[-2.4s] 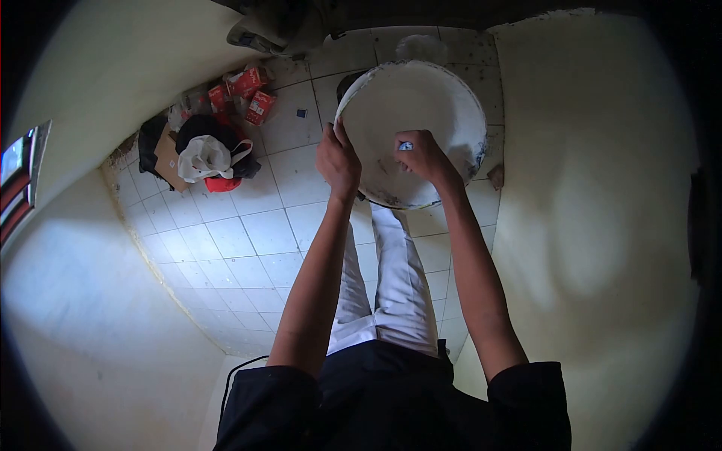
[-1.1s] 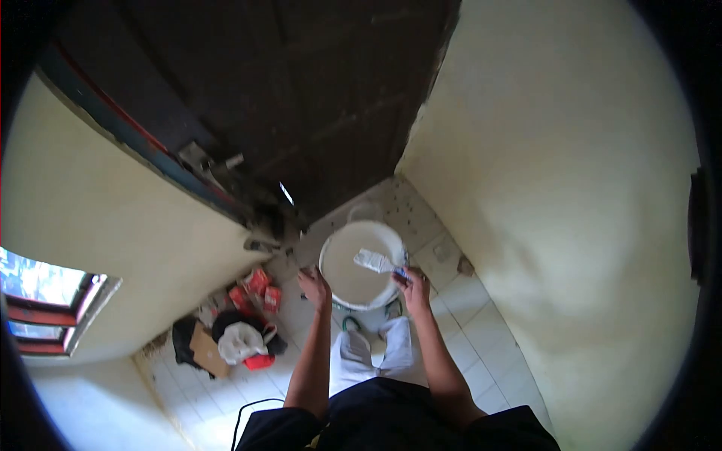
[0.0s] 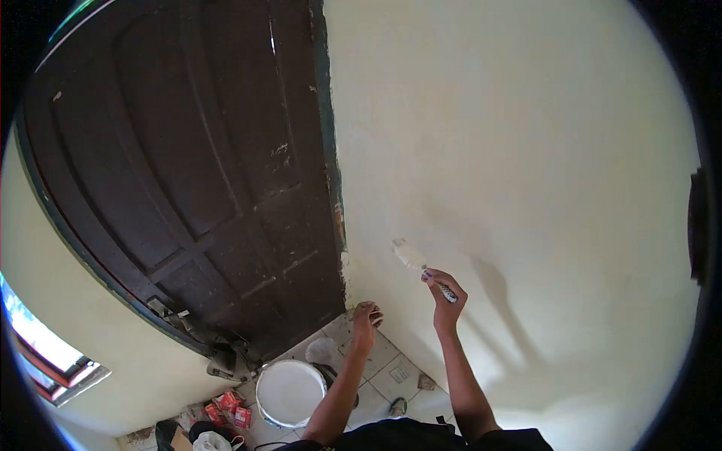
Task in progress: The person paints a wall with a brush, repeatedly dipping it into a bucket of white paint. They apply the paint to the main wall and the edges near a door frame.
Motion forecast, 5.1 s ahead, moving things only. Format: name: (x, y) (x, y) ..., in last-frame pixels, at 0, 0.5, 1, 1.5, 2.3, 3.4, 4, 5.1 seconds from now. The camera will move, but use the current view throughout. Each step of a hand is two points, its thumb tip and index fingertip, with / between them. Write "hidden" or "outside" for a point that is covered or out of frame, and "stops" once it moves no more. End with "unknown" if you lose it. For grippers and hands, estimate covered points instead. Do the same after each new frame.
paintbrush with blue handle: (422, 268) (418, 225) (355, 149) (357, 136) (369, 147) (385, 151) (404, 187) (418, 208)
left hand: (370, 305)/(371, 308) (371, 285)/(372, 288) (355, 239)/(356, 241) (355, 225)/(357, 228) (351, 222)/(358, 224) (369, 229)/(375, 232) (377, 231)/(383, 235) (369, 240)/(375, 244)
right hand: (431, 281)/(432, 277) (422, 240)/(422, 231) (361, 166)/(358, 158) (361, 157)/(358, 148) (366, 164)/(365, 156) (388, 176)/(386, 166) (407, 215)/(406, 205) (421, 230)/(417, 223)

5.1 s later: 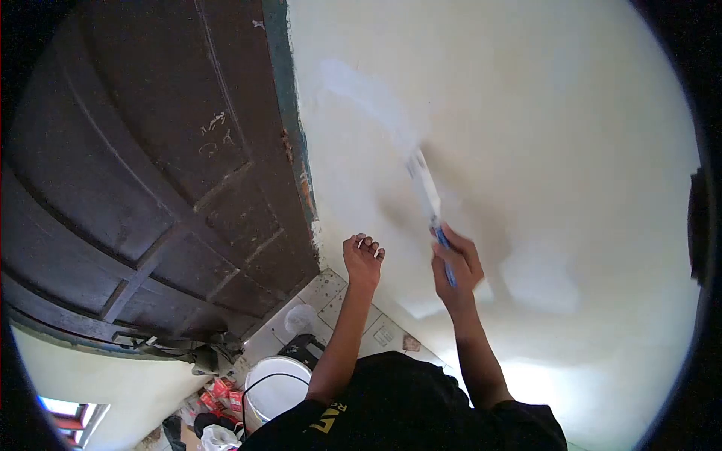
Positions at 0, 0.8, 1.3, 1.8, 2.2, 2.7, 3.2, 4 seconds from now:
paintbrush with blue handle: (435, 219) (435, 215) (375, 126) (299, 140) (297, 103) (284, 101) (300, 162) (295, 151)
left hand: (354, 236)/(361, 240) (351, 231)/(358, 235) (339, 229)/(347, 232) (307, 235)/(314, 239) (298, 238)/(304, 240) (289, 241)/(295, 244) (277, 252)/(283, 253) (287, 249)/(294, 251)
right hand: (437, 250)/(435, 245) (435, 237)/(430, 232) (386, 163)/(379, 153) (308, 151)/(304, 140) (299, 101)/(299, 93) (265, 135)/(262, 129) (272, 181)/(272, 179) (275, 175)/(273, 173)

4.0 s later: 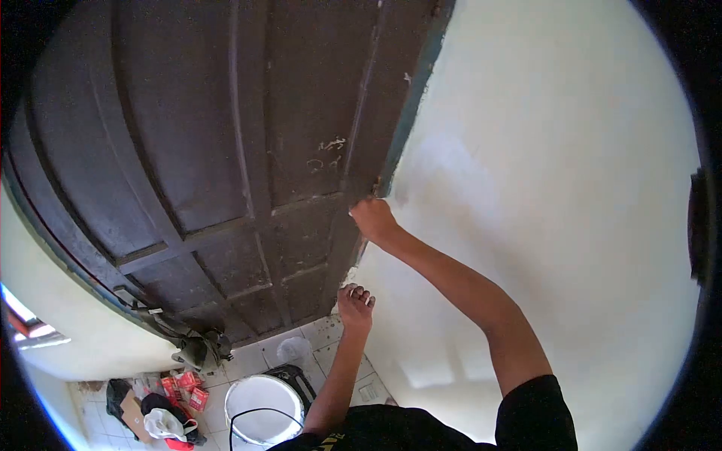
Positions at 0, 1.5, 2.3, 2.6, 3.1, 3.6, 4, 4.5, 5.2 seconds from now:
paintbrush with blue handle: (388, 202) hidden hidden (479, 136) (497, 303) (477, 289) (430, 288) (434, 176) (368, 252)
left hand: (345, 286)/(351, 290) (390, 291)/(393, 296) (393, 287)/(397, 292) (388, 292)/(391, 296) (394, 288)/(399, 294) (449, 309)/(460, 318) (431, 305)/(434, 301) (424, 185)/(435, 200) (371, 251)/(369, 263)
right hand: (361, 216)/(361, 213) (429, 148)/(425, 150) (464, 195)/(463, 195) (439, 174)/(443, 175) (481, 341)/(482, 338) (475, 311)/(477, 300) (430, 332)/(431, 307) (450, 330)/(450, 318) (446, 336)/(444, 331)

